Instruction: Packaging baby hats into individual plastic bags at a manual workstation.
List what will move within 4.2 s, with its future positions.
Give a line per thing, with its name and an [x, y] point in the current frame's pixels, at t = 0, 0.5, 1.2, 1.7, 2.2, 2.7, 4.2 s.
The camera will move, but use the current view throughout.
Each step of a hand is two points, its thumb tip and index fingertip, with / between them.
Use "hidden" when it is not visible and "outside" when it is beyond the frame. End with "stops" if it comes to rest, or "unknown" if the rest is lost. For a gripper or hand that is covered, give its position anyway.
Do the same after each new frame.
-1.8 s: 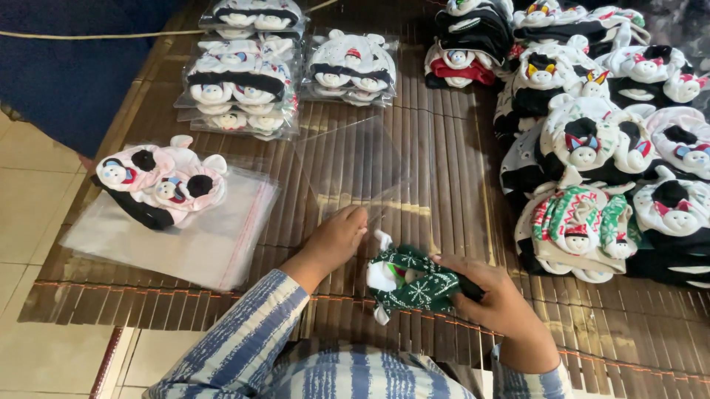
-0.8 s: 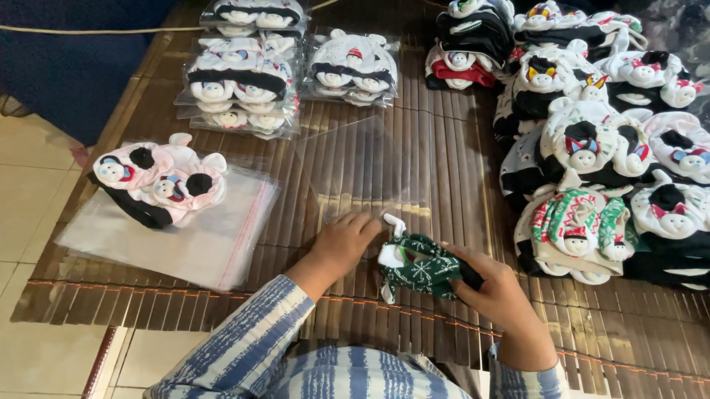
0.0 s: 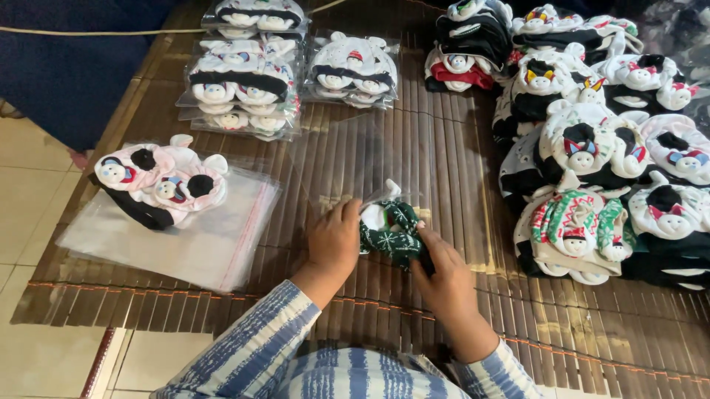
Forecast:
dark green snowflake baby hat with booties: [393, 231] [415, 227] [397, 220] [421, 220] [385, 213] [392, 197] [381, 205]
clear plastic bag: [353, 172] [351, 173] [346, 176] [357, 174] [371, 179] [392, 179] [384, 198]
left hand: [359, 215]/[360, 202] [370, 220]/[369, 215] [382, 219]/[390, 205] [399, 237]/[406, 221] [399, 226]/[408, 202] [434, 267]/[448, 249] [413, 262]/[425, 238]
right hand: [413, 258]/[417, 225] [430, 239]/[444, 221] [402, 251]/[416, 220] [428, 242]/[457, 233] [388, 263]/[405, 230] [387, 250]/[401, 227] [394, 254]/[389, 227]

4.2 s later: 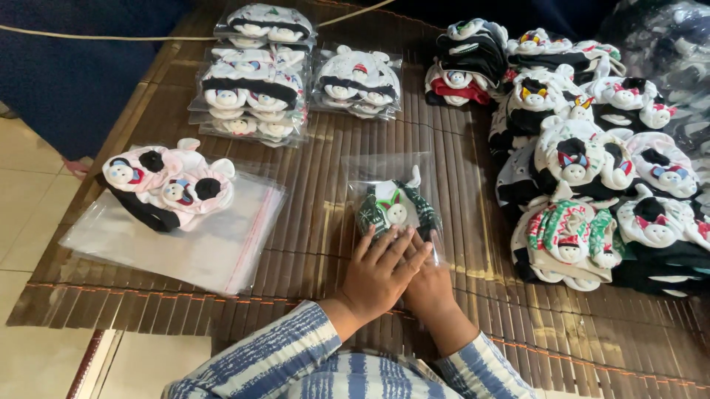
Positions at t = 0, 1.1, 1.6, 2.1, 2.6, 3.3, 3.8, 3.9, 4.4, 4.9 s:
dark green snowflake baby hat with booties: [397, 211] [393, 188] [393, 186] [394, 192] [393, 194] [400, 200] [389, 205] stops
clear plastic bag: [393, 205] [392, 205] [394, 205] [394, 212] [392, 214] [397, 222] [387, 229] stops
left hand: [422, 267]/[433, 244] [420, 272]/[434, 252] [419, 270]/[431, 251] [385, 245]/[390, 218] [359, 240]/[345, 214] [388, 197]/[385, 180] [398, 199]/[390, 168] [397, 200]/[389, 170] [397, 198]/[387, 170] [344, 176]/[345, 163]
right hand: [400, 260]/[395, 233] [374, 234]/[373, 207] [375, 238]/[379, 210] [408, 319]/[393, 297] [438, 237]/[441, 238] [418, 193]/[421, 181] [391, 198]/[396, 171] [391, 199]/[396, 172] [391, 201]/[396, 173] [456, 201]/[458, 185]

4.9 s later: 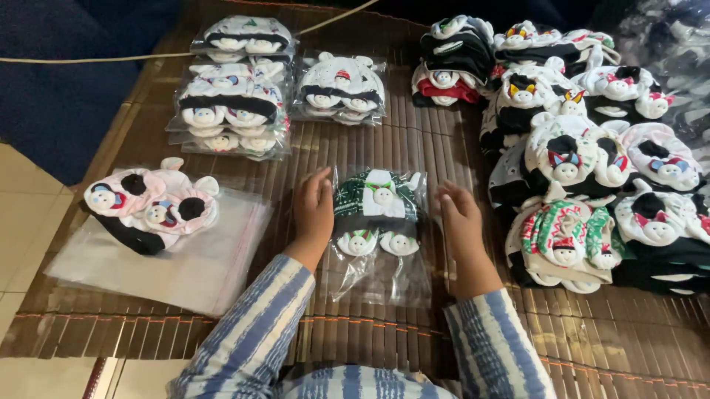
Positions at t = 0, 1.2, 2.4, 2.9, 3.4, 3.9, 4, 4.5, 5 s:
clear plastic bag: [379, 233] [382, 232] [381, 230] [383, 210] [381, 210] [381, 208] [382, 208] stops
left hand: [327, 181]/[328, 168] [326, 250]/[328, 249] [330, 245]/[322, 225] [327, 228]/[327, 204] [328, 250]/[335, 232] [327, 250]/[333, 228] [327, 248]/[333, 228] [327, 250]/[329, 232] [325, 243]/[324, 231]
right hand: [444, 199]/[446, 183] [438, 258]/[437, 256] [433, 250]/[433, 248] [435, 234]/[435, 232] [428, 257]/[427, 248] [428, 255]/[430, 253] [428, 256]/[428, 255] [430, 265]/[431, 257] [430, 258]/[430, 254]

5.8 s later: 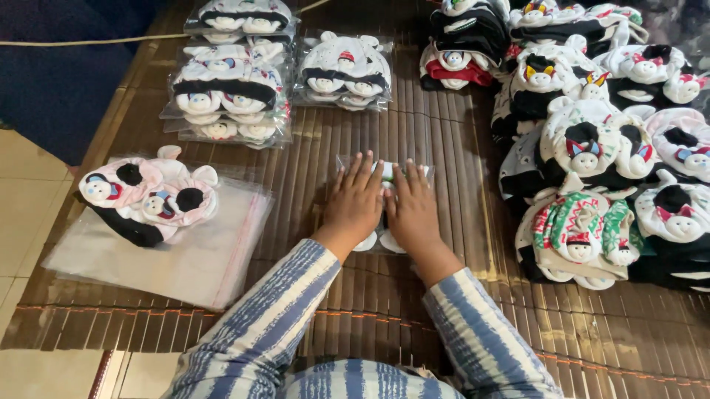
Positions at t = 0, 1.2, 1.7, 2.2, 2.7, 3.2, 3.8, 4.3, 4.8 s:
dark green snowflake baby hat with booties: [384, 204] [384, 204] [384, 204] [384, 204] [384, 204] [384, 204] [384, 204] [379, 202] [382, 221]
clear plastic bag: [384, 204] [384, 204] [384, 204] [384, 204] [384, 204] [384, 204] [384, 204] [379, 203] [382, 222]
left hand: [379, 194]/[381, 163] [374, 201]/[376, 172] [372, 200]/[375, 172] [372, 201]/[374, 173] [372, 201]/[374, 173] [340, 177]/[342, 154] [372, 216]/[369, 184] [301, 225]/[292, 200] [315, 213]/[363, 225]
right hand: [385, 192]/[394, 166] [380, 201]/[382, 174] [379, 200]/[381, 174] [379, 201]/[381, 175] [381, 201]/[381, 176] [420, 188]/[419, 168] [377, 226]/[384, 191] [364, 244]/[367, 206] [373, 270]/[370, 230]

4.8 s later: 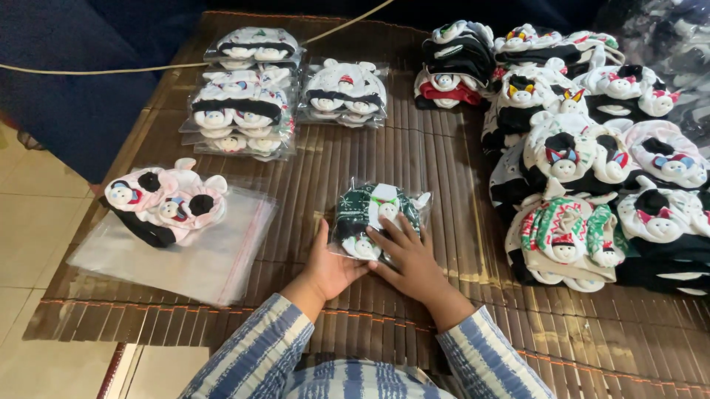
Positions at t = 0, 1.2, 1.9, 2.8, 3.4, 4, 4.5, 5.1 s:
dark green snowflake baby hat with booties: [377, 219] [368, 88] [347, 79] stops
clear plastic bag: [377, 221] [369, 90] [348, 80] stops
red, green and white patterned baby hat: [559, 237] [559, 237] [559, 237] [559, 237] [577, 239] [590, 225] [542, 202] [386, 204]
red and green patterned baby bootie: [565, 232] [565, 232] [565, 232] [565, 232] [579, 230] [587, 214] [540, 187] [367, 202]
red and green patterned baby bootie: [603, 236] [603, 236] [603, 236] [603, 236] [620, 231] [606, 221] [552, 185] [411, 203]
left hand: [317, 214]/[361, 226] [334, 89]/[317, 68] [356, 120]/[363, 87] [409, 240]/[408, 208] [411, 237]/[405, 216] [409, 235]/[404, 214] [407, 229]/[404, 214] [336, 193]/[338, 181]
right hand: [368, 265]/[366, 229] [408, 245]/[409, 228] [399, 246]/[408, 228] [434, 251]/[436, 236] [576, 276]/[577, 233] [619, 258]/[619, 218] [556, 215]/[558, 170] [372, 238]/[368, 207]

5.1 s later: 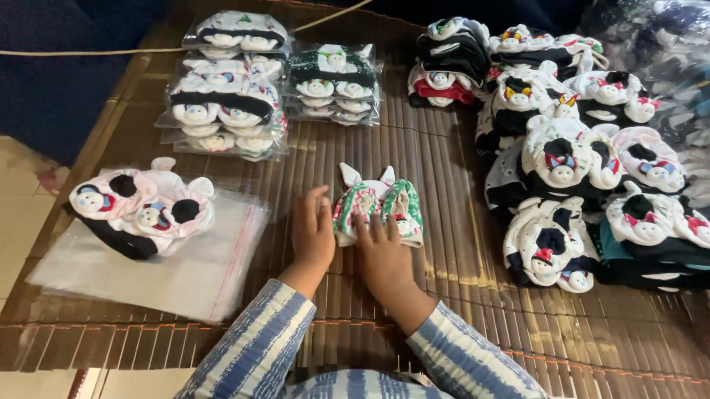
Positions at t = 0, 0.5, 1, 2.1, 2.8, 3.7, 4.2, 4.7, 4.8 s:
red and green patterned baby bootie: [358, 208] [350, 208] [296, 197] [303, 218] stops
red and green patterned baby bootie: [403, 208] [393, 206] [408, 212] [427, 209] [459, 209] [394, 245] [415, 241] stops
left hand: [327, 198]/[328, 186] [360, 247]/[369, 221] [293, 208]/[291, 195] [359, 242]/[363, 223] [367, 232]/[367, 223] [374, 227]/[375, 216] [376, 229]/[381, 223] [375, 250]/[374, 236] [375, 251]/[375, 234]
right hand: [362, 244]/[359, 213] [383, 250]/[381, 219] [427, 225]/[424, 221] [418, 245]/[420, 217] [471, 229]/[473, 209] [380, 263]/[376, 244] [399, 248]/[402, 232] [318, 250]/[327, 216] [299, 255]/[301, 213]

